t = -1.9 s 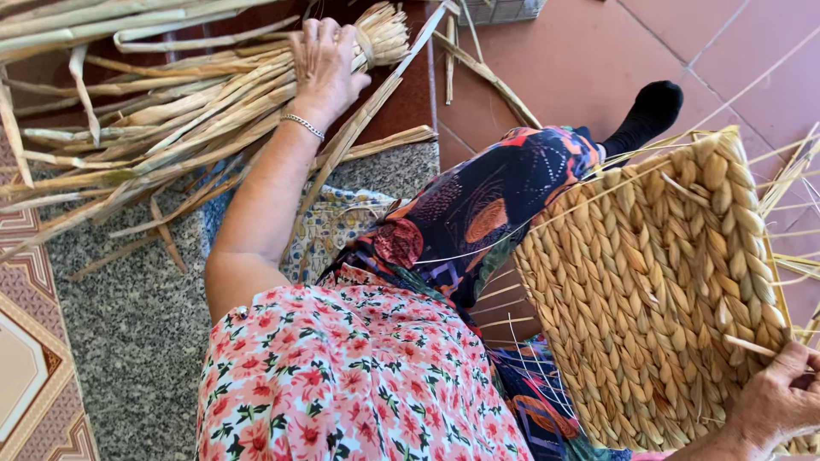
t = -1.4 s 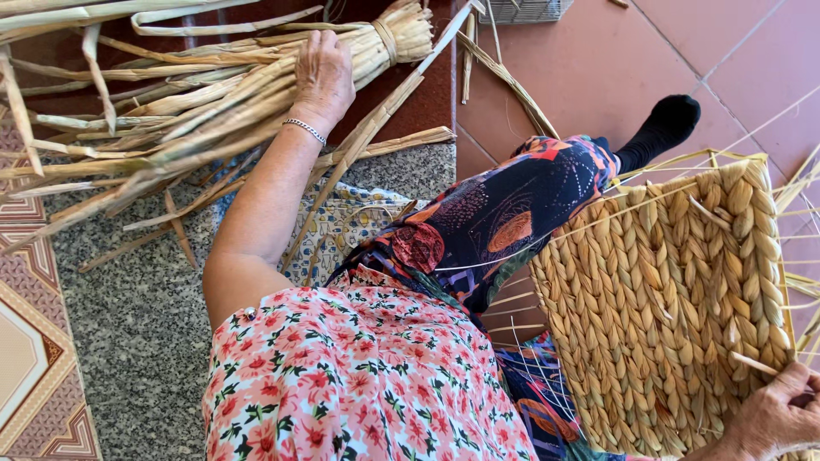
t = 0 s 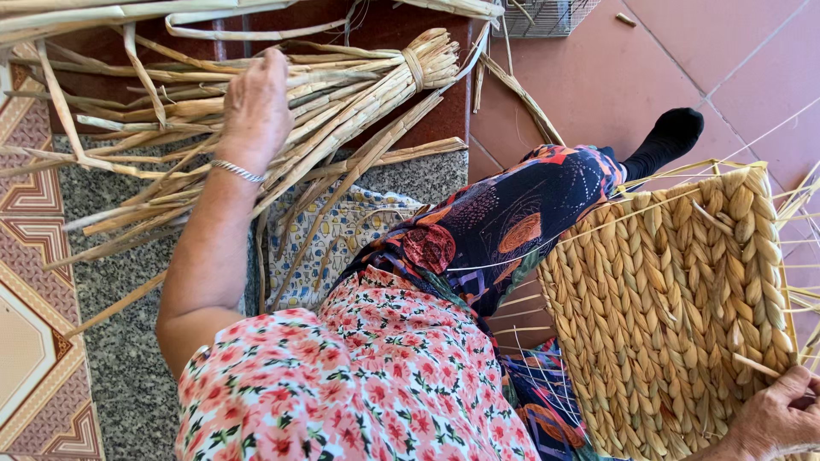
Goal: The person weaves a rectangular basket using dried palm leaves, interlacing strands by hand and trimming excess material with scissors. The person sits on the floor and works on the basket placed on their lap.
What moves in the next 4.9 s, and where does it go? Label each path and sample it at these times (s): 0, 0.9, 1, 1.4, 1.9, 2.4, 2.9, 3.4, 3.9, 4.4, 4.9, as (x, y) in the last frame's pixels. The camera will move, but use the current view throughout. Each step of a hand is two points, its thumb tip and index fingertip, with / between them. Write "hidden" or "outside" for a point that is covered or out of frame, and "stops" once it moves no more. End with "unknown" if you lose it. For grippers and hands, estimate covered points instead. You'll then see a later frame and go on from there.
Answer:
woven rectangular basket: (666, 314) (652, 370) (652, 370) (652, 370) (652, 370) (652, 370) (648, 365) (635, 357) (652, 368) (635, 357) (641, 362)
greenish dried leaf strand: (211, 237) (617, 269) (622, 271) (633, 272) (640, 272) (615, 268) (636, 267) (629, 258) (631, 266) (603, 245) (595, 245)
left hand: (264, 94)/(276, 71) (636, 312)/(673, 317) (640, 365)/(688, 362) (672, 344)/(680, 341) (676, 345)/(696, 350) (660, 382)/(684, 379) (733, 367)/(771, 369) (720, 379)/(722, 371) (738, 380)/(756, 381) (760, 360)/(749, 350) (732, 337)/(759, 338)
right hand: (795, 382)/(789, 379) (635, 380)/(653, 380) (634, 381)/(653, 383) (685, 412)/(705, 416) (680, 407)/(694, 395) (675, 394)/(702, 398) (743, 395)/(755, 402) (737, 395)/(753, 404) (755, 386)/(783, 382) (757, 386)/(765, 383) (733, 373)/(738, 367)

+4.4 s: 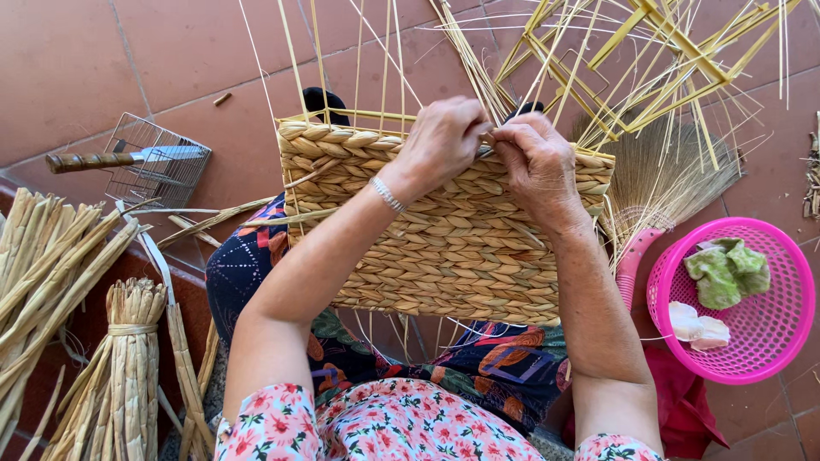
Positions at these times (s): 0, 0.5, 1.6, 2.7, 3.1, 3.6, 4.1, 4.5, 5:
woven rectangular basket: (442, 224) (443, 224) (454, 164) (446, 175) (442, 199) (445, 220) stops
greenish dried leaf strand: (320, 214) (312, 224) (403, 151) (391, 158) (380, 199) (318, 220) (321, 221) (356, 206) (355, 160)
tan dried leaf strand: hidden hidden outside outside (193, 235) (303, 166) (332, 160) (319, 176) (330, 188)
left hand: (486, 120)/(479, 122) (450, 138)/(454, 120) (159, 315)/(139, 324) (117, 336)/(117, 324) (305, 189)/(300, 176) (480, 150)/(471, 140) (454, 165)/(463, 143) (356, 206)/(360, 188) (342, 120)/(339, 95)
right hand: (496, 139)/(495, 132) (481, 152)/(476, 146) (521, 85)/(522, 87) (505, 87)/(501, 82) (508, 131)/(514, 128) (486, 166)/(492, 162) (486, 138)/(505, 116) (481, 149)/(471, 140) (468, 168)/(468, 155)

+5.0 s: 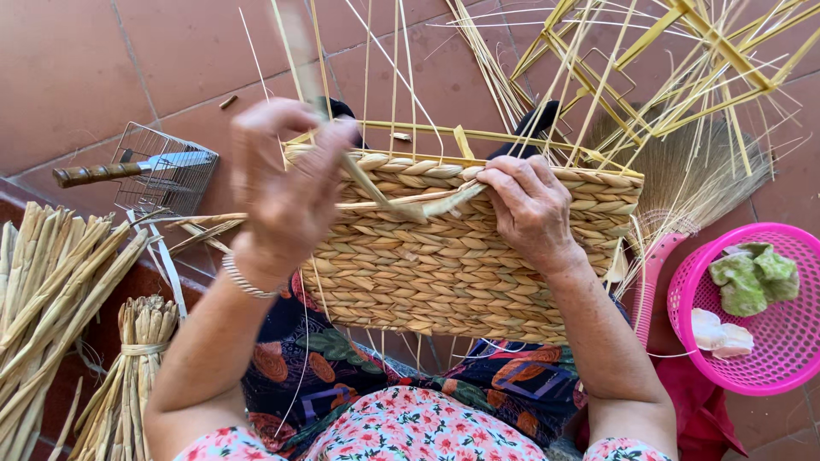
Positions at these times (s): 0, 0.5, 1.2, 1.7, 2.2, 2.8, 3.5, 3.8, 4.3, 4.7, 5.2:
greenish dried leaf strand: (365, 183) (467, 226) (465, 239) (462, 242) (473, 234) (454, 217) (460, 192) (494, 176) hidden hidden hidden
tan dried leaf strand: (340, 207) (326, 212) (337, 218) (339, 216) (347, 216) (364, 203) (343, 201) (342, 197) (345, 201) (334, 206) (319, 211)
left hand: (351, 146)/(348, 124) (456, 217)/(475, 188) (458, 182)/(457, 183) (461, 165)/(460, 154) (478, 171)/(476, 164) (481, 153)/(489, 141) (450, 182)/(471, 180) (426, 158)/(427, 151) (396, 126)/(394, 103) (418, 147)/(405, 146) (398, 158)/(409, 145)
right hand: (484, 185)/(484, 173) (491, 189)/(483, 159) (483, 194)/(475, 169) (487, 200)/(475, 170) (490, 195)/(479, 168) (467, 190)/(473, 160) (477, 182)/(472, 147) (487, 179)/(488, 155) (499, 170)/(488, 146) (493, 171)/(480, 146) (487, 167)/(475, 143)

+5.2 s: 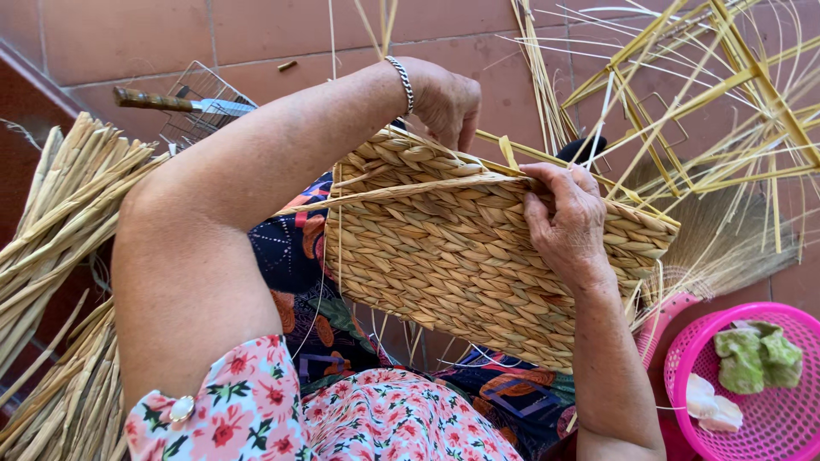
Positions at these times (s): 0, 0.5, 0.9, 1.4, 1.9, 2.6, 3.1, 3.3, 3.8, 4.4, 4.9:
greenish dried leaf strand: hidden hidden hidden hidden hidden (342, 155) (360, 169) (320, 222) (342, 232) (438, 215) (416, 199)
tan dried leaf strand: (359, 197) (362, 195) (406, 188) (458, 166) (432, 177) (239, 74) (377, 44) (288, 95) (348, 44) (319, 179) (313, 198)
left hand: (445, 166)/(457, 155) (455, 149)/(455, 147) (532, 150)/(536, 132) (534, 190)/(547, 169) (535, 192)/(541, 185) (446, 174)/(448, 160) (494, 150)/(494, 147) (495, 143)/(494, 141) (470, 161)/(484, 163) (423, 178)/(418, 178) (407, 197)/(399, 196)
right hand: (531, 194)/(527, 168) (529, 192)/(526, 165) (529, 194)/(533, 166) (521, 192)/(530, 164) (509, 189)/(532, 156) (504, 172)/(506, 157) (517, 165)/(514, 157) (516, 168)/(513, 160) (509, 160)/(511, 149) (494, 150)/(501, 159) (485, 149)/(483, 140)

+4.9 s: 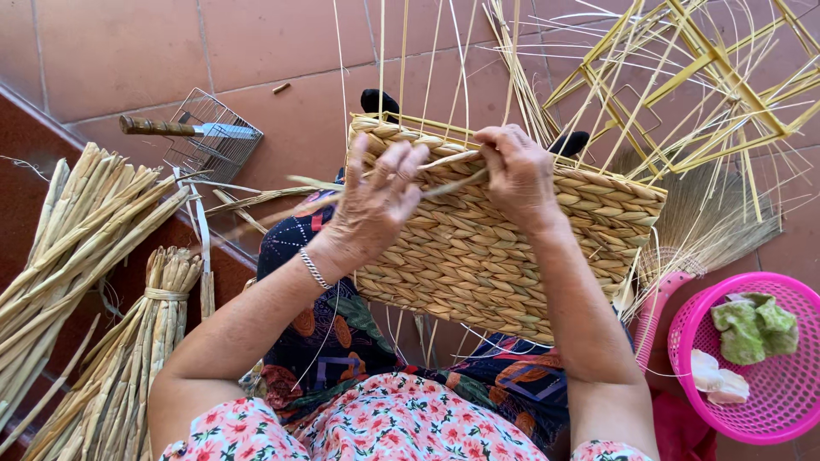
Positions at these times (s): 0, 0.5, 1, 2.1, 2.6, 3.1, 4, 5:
greenish dried leaf strand: (423, 195) (398, 79) (375, 121) (319, 179) (338, 175) (375, 158) (415, 180) (388, 77)
tan dried leaf strand: (327, 201) (336, 205) (426, 192) (332, 74) (377, 64) (333, 71) (301, 173) (281, 144)
left hand: (414, 193)/(407, 192) (479, 133)/(460, 134) (457, 181)/(463, 164) (428, 151)/(426, 145) (437, 114)/(435, 111) (443, 159)/(455, 160) (396, 191)/(387, 180) (419, 158)/(407, 121)
right hand: (483, 143)/(480, 135) (493, 144)/(488, 140) (471, 144)/(471, 142) (464, 143)/(464, 137) (464, 135)/(465, 130) (457, 133)/(461, 130) (441, 125)/(442, 122) (442, 145)/(440, 127)

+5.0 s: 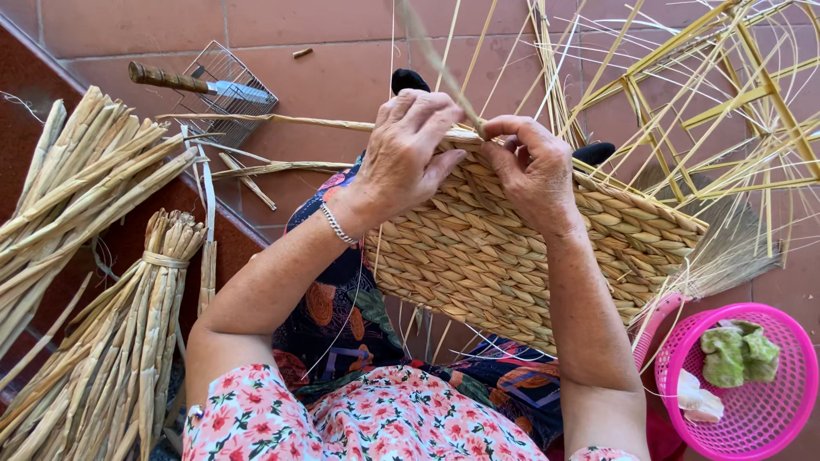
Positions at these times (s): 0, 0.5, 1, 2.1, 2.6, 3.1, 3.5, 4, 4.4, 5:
greenish dried leaf strand: (438, 64) (426, 146) (637, 123) hidden hidden hidden hidden hidden hidden hidden
tan dried leaf strand: (314, 122) (317, 132) (318, 135) (310, 121) (310, 119) (313, 120) (312, 119) (377, 120) stops
left hand: (458, 156)/(453, 116) (441, 142)/(451, 126) (460, 142)/(444, 132) (471, 150)/(473, 137) (469, 151)/(466, 144) (468, 154)/(465, 147) (459, 153)/(485, 144) (454, 62)/(458, 66) (469, 147)/(484, 152) (466, 146)/(470, 151)
right hand: (483, 145)/(484, 126) (449, 145)/(449, 115) (617, 125)/(617, 122) (495, 177)/(495, 161) (495, 176)/(480, 150) (488, 190)/(482, 157) (484, 178)/(487, 171) (484, 168)/(484, 161) (478, 181)/(479, 157) (476, 167)/(481, 159)

